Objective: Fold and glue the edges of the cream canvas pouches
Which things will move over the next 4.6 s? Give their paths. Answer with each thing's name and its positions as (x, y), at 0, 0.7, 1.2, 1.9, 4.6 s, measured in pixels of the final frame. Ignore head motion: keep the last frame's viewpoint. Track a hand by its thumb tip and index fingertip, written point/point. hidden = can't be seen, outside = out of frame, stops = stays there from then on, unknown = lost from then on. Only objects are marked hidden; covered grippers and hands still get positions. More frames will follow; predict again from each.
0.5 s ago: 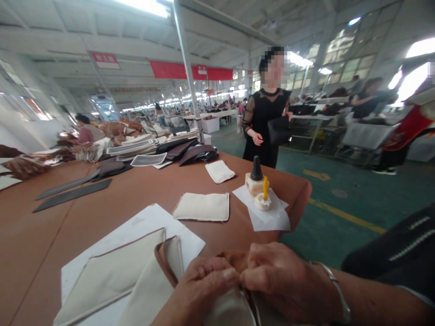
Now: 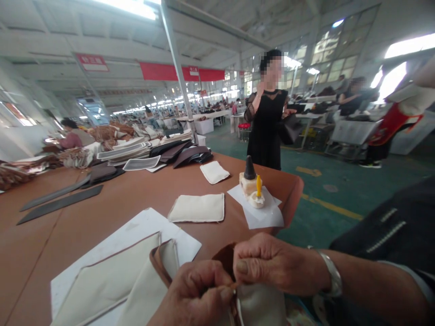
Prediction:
cream canvas pouch with brown trim: (250, 299) (238, 310) (230, 309) (234, 302) (181, 175)
left hand: (238, 288)/(223, 307) (222, 310)/(216, 294) (210, 287)/(219, 289) (201, 282)/(212, 281) (120, 270)/(120, 273)
right hand: (236, 275)/(250, 289) (226, 291)/(242, 294) (228, 278)/(229, 288) (233, 280)/(235, 283) (204, 180)/(207, 179)

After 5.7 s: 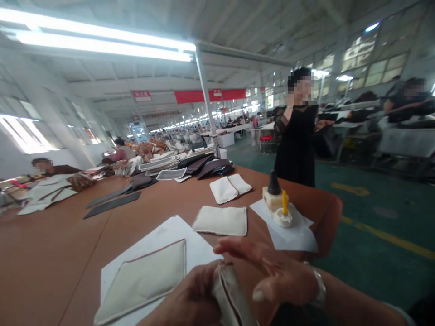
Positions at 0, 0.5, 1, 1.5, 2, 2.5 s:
cream canvas pouch with brown trim: (231, 301) (256, 312) (258, 302) (261, 303) (267, 316) (270, 322)
left hand: (236, 322)/(237, 307) (250, 314)/(246, 305) (252, 283)/(248, 293) (258, 283)/(252, 293) (260, 290)/(253, 301) (263, 294)/(258, 306)
right hand: (257, 318)/(222, 247) (260, 303)/(266, 292) (257, 270)/(269, 292) (249, 280)/(257, 283) (261, 288)/(260, 291) (281, 311)/(269, 305)

